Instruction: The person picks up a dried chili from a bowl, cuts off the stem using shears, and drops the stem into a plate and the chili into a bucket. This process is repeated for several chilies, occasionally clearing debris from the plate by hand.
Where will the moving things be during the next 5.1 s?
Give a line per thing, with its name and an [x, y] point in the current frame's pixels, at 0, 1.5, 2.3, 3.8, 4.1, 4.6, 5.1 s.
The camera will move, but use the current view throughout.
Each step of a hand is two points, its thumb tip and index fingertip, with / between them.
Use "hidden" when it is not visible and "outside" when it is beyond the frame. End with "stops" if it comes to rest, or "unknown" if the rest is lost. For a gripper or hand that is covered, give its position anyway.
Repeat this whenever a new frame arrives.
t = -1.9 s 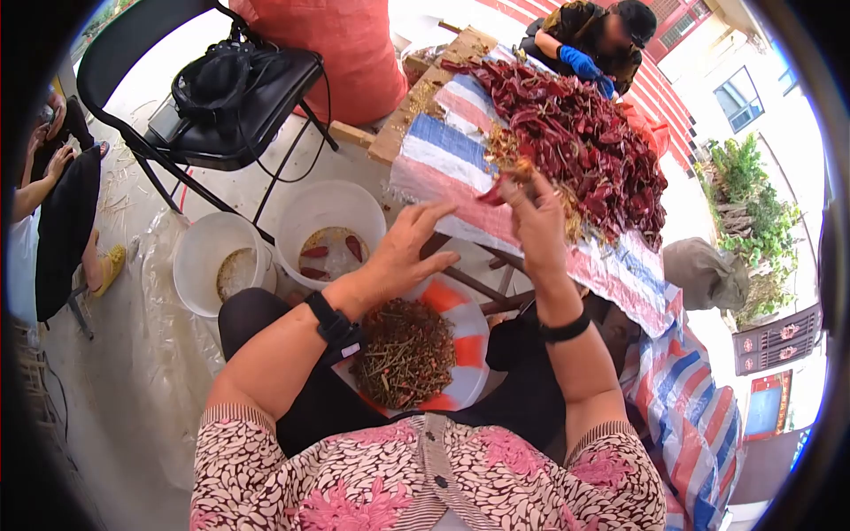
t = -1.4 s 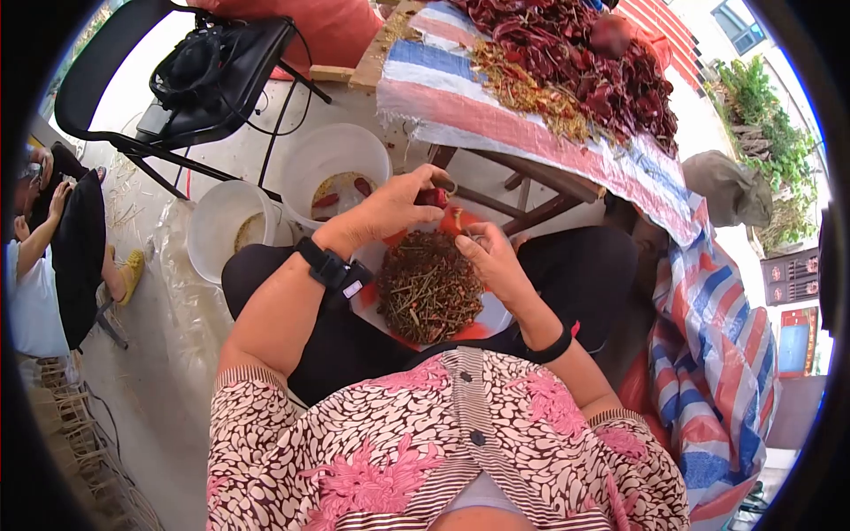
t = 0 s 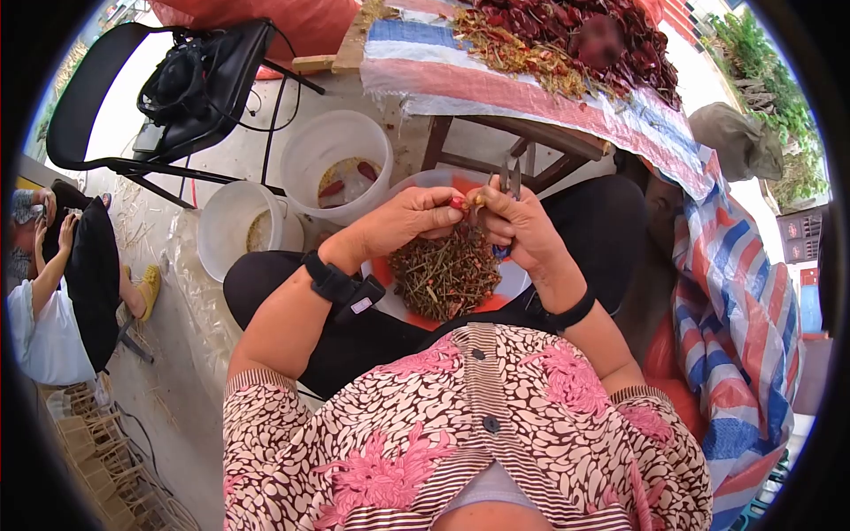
small blue-handled shears: [509, 192] hidden [449, 159] [470, 189] [477, 186] [478, 191] [467, 193]
dried red chili: hidden hidden [417, 145] [438, 173] [448, 174] [444, 175] [451, 185]
left hand: [462, 209]/[468, 217] [381, 178]/[386, 163] [421, 150]/[431, 144] [434, 169]/[436, 174] [440, 173]/[441, 177] [440, 176]/[439, 180] [447, 190]/[445, 192]
right hand: [490, 188]/[487, 195] [536, 27]/[542, 33] [461, 149]/[456, 163] [462, 175]/[459, 202] [461, 197]/[467, 185] [460, 202]/[467, 188] [452, 198]/[457, 196]

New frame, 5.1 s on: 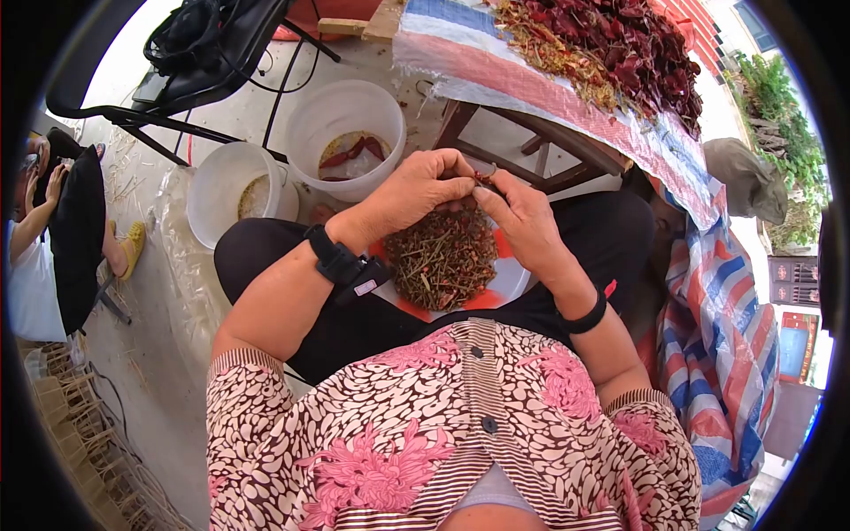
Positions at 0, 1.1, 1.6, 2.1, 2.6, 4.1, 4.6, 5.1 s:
small blue-handled shears: [494, 190] [489, 242] [484, 243] [478, 238] [579, 109] [586, 109] [491, 174] [555, 172]
dried red chili: [479, 179] [468, 226] [364, 118] hidden hidden hidden hidden hidden
dried red chili: hidden hidden hidden hidden hidden [577, 86] [467, 112] [461, 130]
left hand: [477, 184]/[472, 186] [452, 229]/[449, 231] [363, 129]/[365, 113] [356, 122]/[353, 102] [401, 175]/[400, 169] [480, 135]/[482, 134] [486, 114]/[494, 117] [468, 140]/[468, 138]
right hand: [479, 193]/[482, 191] [501, 221]/[487, 259] [473, 251]/[483, 235] [475, 253]/[477, 223] [568, 101]/[570, 99] [595, 74]/[594, 73] [473, 164]/[475, 159] [568, 140]/[557, 145]

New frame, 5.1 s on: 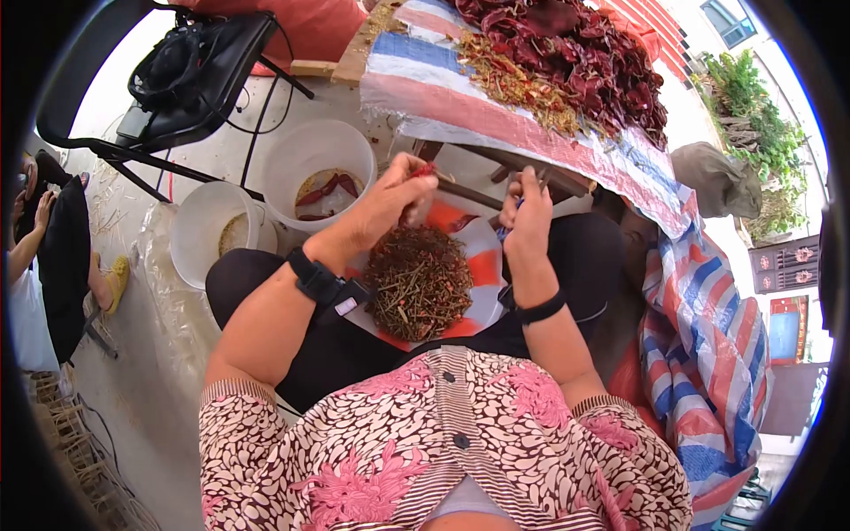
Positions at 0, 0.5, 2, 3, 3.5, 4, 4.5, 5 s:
small blue-handled shears: [518, 202] [478, 204] [474, 222] [457, 248] [426, 235] [460, 233] [462, 233] [481, 212]
dried red chili: [424, 171] [437, 193] [372, 178] hidden hidden hidden hidden hidden
dried red chili: hidden hidden hidden hidden [411, 231] [428, 212] [434, 205] [437, 205]
left hand: [430, 181]/[431, 178] [442, 196]/[442, 205] [368, 184]/[373, 171] [343, 178]/[338, 155] [374, 209]/[368, 205] [422, 201]/[439, 167] [435, 215]/[446, 197] [432, 201]/[437, 194]
right hand: [528, 170]/[519, 176] [449, 206]/[452, 182] [456, 225]/[459, 228] [450, 263]/[448, 257] [414, 230]/[407, 233] [449, 211]/[434, 207] [455, 208]/[445, 208] [454, 210]/[449, 191]

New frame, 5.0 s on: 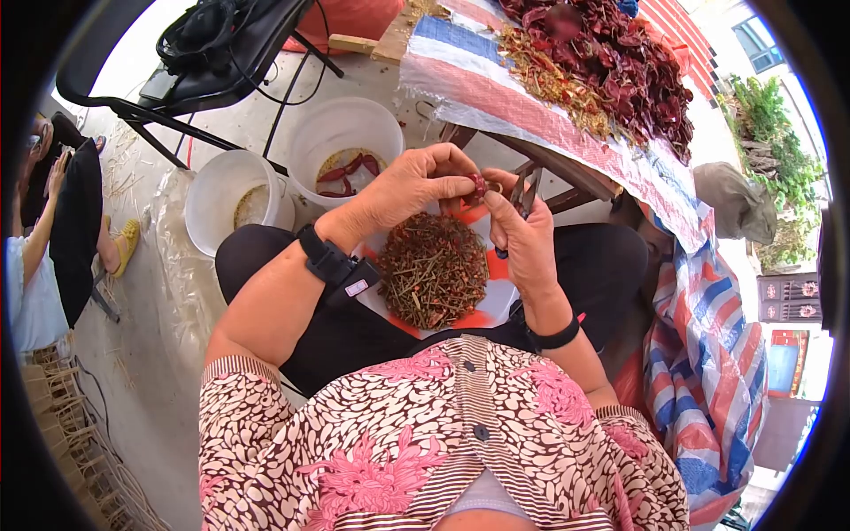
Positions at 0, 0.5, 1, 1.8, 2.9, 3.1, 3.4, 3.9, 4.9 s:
small blue-handled shears: [518, 202] [523, 201] [482, 224] [513, 210] [466, 243] [470, 241] [545, 152] [549, 144] [557, 126]
dried red chili: [474, 190] [475, 194] [460, 197] [468, 219] [373, 140] hidden hidden hidden hidden
left hand: [471, 186]/[475, 179] [474, 184]/[477, 187] [462, 184]/[461, 189] [467, 217]/[467, 219] [376, 149]/[373, 139] [371, 146]/[367, 122] [383, 164]/[383, 151] [388, 199]/[391, 188] [480, 140]/[490, 119]
right hand: [492, 196]/[487, 177] [500, 190]/[496, 184] [472, 208]/[472, 204] [487, 206]/[490, 211] [460, 249]/[462, 235] [461, 249]/[468, 241] [536, 153]/[536, 145] [574, 64]/[579, 59] [568, 94]/[556, 88]

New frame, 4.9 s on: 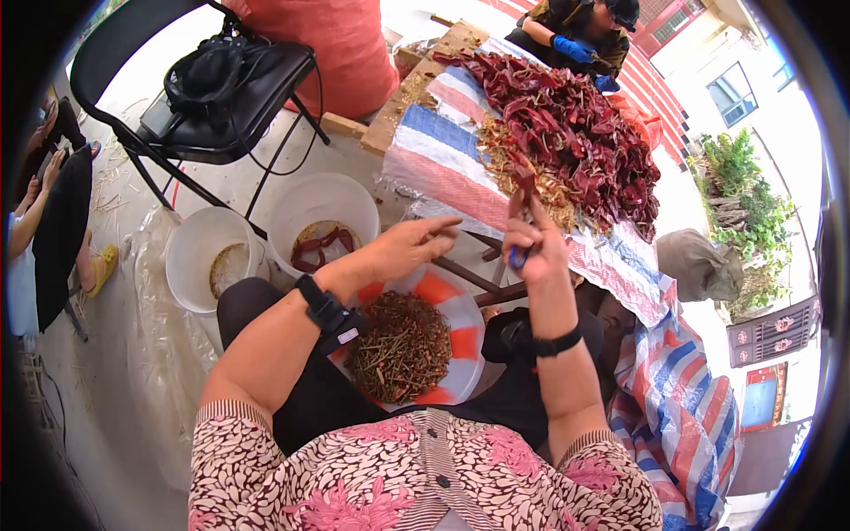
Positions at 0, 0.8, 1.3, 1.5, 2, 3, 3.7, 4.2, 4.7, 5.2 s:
small blue-handled shears: [523, 228] [487, 254] [495, 271] [492, 275] [490, 287] hidden [484, 264] [493, 250] [485, 255] [477, 253]
dried red chili: [523, 177] [440, 254] [445, 267] [449, 264] [429, 264] hidden hidden hidden hidden hidden
plump dried red chili: hidden hidden hidden hidden hidden hidden [455, 213] [441, 249] [435, 238] [437, 262]
left hand: [452, 245]/[462, 222] [451, 261]/[449, 261] [449, 247]/[461, 262] [447, 251]/[462, 262] [435, 252]/[444, 267] [361, 260]/[364, 251] [448, 220]/[459, 212] [448, 266]/[457, 247] [429, 249]/[433, 225] [442, 272]/[445, 275]
right hand: [537, 197]/[526, 192] [455, 250]/[460, 241] [464, 256]/[467, 254] [475, 256]/[469, 258] [473, 273]/[473, 272] [549, 152]/[559, 150] [472, 238]/[471, 234] [461, 246]/[457, 235] [450, 242]/[452, 236] [449, 249]/[451, 253]

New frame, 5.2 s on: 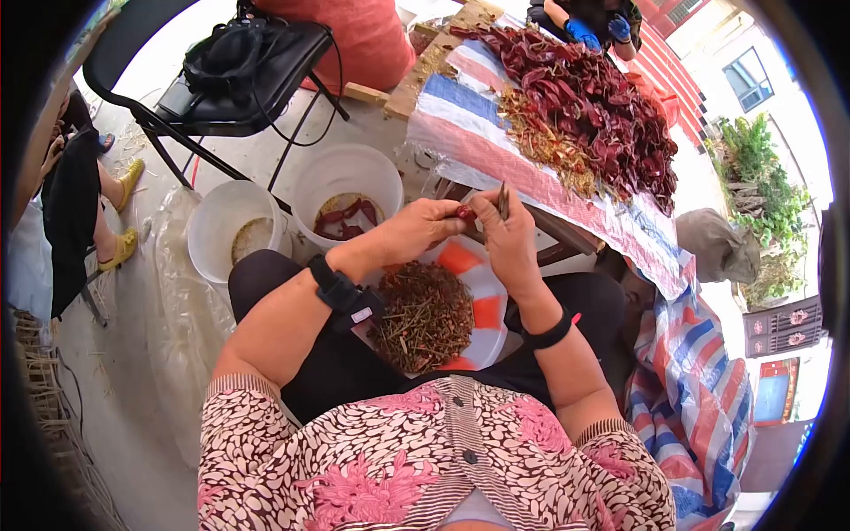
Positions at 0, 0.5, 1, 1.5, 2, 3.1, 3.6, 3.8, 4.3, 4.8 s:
small blue-handled shears: [502, 206] [493, 253] [506, 224] [490, 237] [476, 275] hidden [552, 188] [508, 218] [493, 212] [503, 220]
plump dried red chili: [464, 215] [468, 242] [463, 230] [458, 229] [394, 191] hidden hidden hidden hidden hidden
broad dried red chili: hidden hidden hidden hidden hidden hidden [513, 128] [470, 193] [456, 200] [460, 211]
left hand: [469, 225]/[471, 229] [468, 261]/[474, 257] [466, 233]/[466, 244] [458, 233]/[464, 242] [387, 203]/[395, 179] [384, 224]/[385, 216] [455, 190]/[468, 142] [465, 209]/[486, 161] [465, 207]/[468, 206] [468, 223]/[471, 230]
right hand: [476, 201]/[478, 206] [484, 219]/[474, 238] [475, 217]/[475, 219] [481, 212]/[473, 220] [463, 286]/[472, 267] [575, 104]/[572, 114] [546, 147]/[546, 159] [492, 194]/[494, 213] [470, 198]/[473, 182] [487, 195]/[481, 203]

